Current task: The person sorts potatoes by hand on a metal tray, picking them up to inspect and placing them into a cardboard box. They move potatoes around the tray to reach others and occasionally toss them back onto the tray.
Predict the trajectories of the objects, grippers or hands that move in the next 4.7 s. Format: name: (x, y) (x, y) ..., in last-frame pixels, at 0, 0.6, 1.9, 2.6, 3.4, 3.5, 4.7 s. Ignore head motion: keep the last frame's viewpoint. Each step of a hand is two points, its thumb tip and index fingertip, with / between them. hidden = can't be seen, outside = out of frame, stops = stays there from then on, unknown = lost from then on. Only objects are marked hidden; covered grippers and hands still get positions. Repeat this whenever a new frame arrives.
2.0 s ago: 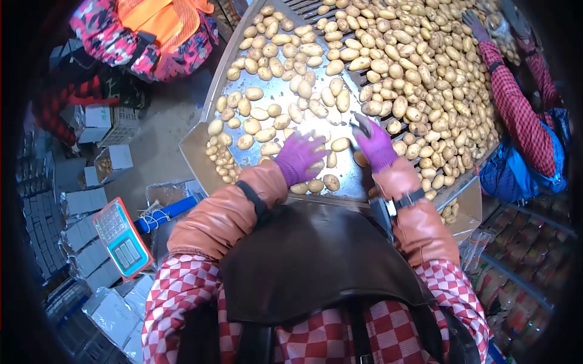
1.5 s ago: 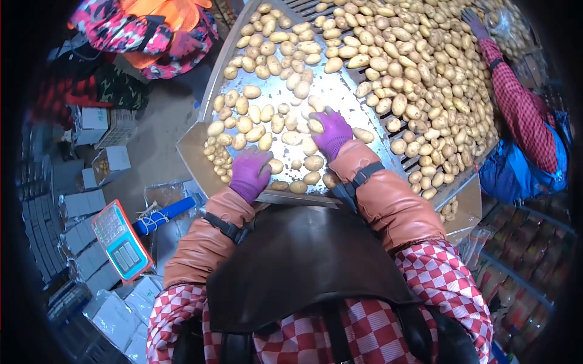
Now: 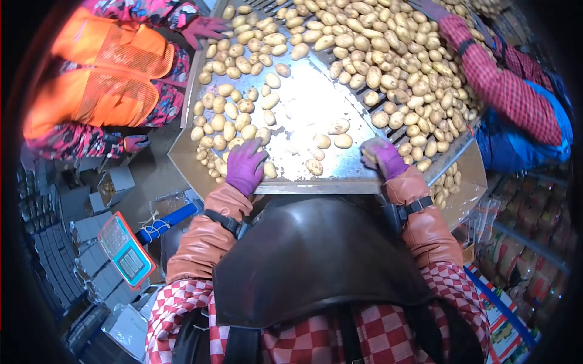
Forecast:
small oblong potato: hidden (342, 133) (422, 176) (369, 132) (352, 130) hidden hidden
left hand: (265, 165)/(267, 154) (258, 141)/(257, 135) (312, 159)/(322, 135) (277, 169)/(276, 149) (293, 164)/(298, 138) (273, 155)/(273, 133) (266, 175)/(260, 155)
right hand: (363, 146)/(361, 145) (347, 127)/(336, 133) (429, 175)/(425, 162) (378, 131)/(369, 108) (384, 139)/(367, 131) (376, 137)/(364, 129) (289, 130)/(292, 112)

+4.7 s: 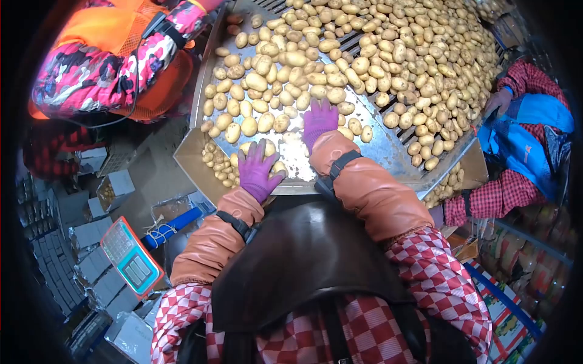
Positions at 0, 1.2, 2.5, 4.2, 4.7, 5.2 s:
handful of small potatoes: hidden (347, 174) (393, 175) hidden hidden hidden
left hand: (283, 174)/(277, 155) (312, 122)/(308, 109) (347, 127)/(352, 116) (336, 140)/(339, 126) (275, 153)/(272, 134) (248, 156)/(241, 150)
right hand: (304, 130)/(307, 112) (357, 167)/(342, 159) (406, 166)/(394, 158) (495, 213)/(497, 201) (403, 122)/(390, 117) (313, 108)/(312, 89)

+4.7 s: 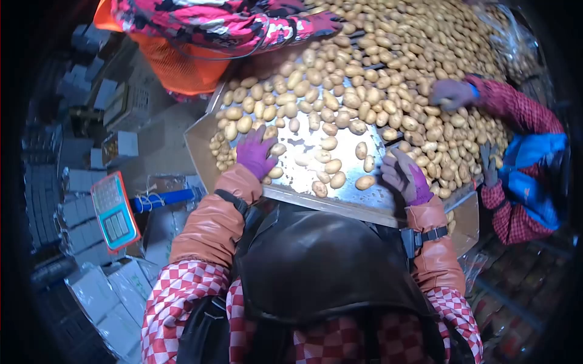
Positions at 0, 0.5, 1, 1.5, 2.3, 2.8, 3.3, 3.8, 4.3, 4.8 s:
long pale potato: hidden hidden hidden (354, 127) (354, 127) (354, 127) (341, 153) (377, 173) (429, 282) hidden
pair of small potatoes: hidden hidden hidden hidden hidden hidden (348, 175) (375, 196) (416, 291) (419, 278)
left hand: (276, 158)/(278, 139) (250, 153)/(246, 146) (263, 119)/(265, 103) (290, 159)/(292, 148) (310, 122)/(308, 115) (330, 111)/(326, 98) (333, 144)/(330, 141) (322, 154)/(333, 144) (334, 149)/(342, 142) (385, 180)/(384, 178)
right hand: (402, 159)/(392, 152) (322, 126)/(326, 108) (364, 148)/(363, 140) (335, 148)/(320, 146) (352, 148)/(339, 146) (350, 150)/(340, 148) (347, 158)/(342, 148) (380, 184)/(382, 163) (429, 286)/(429, 277) (436, 271)/(434, 260)

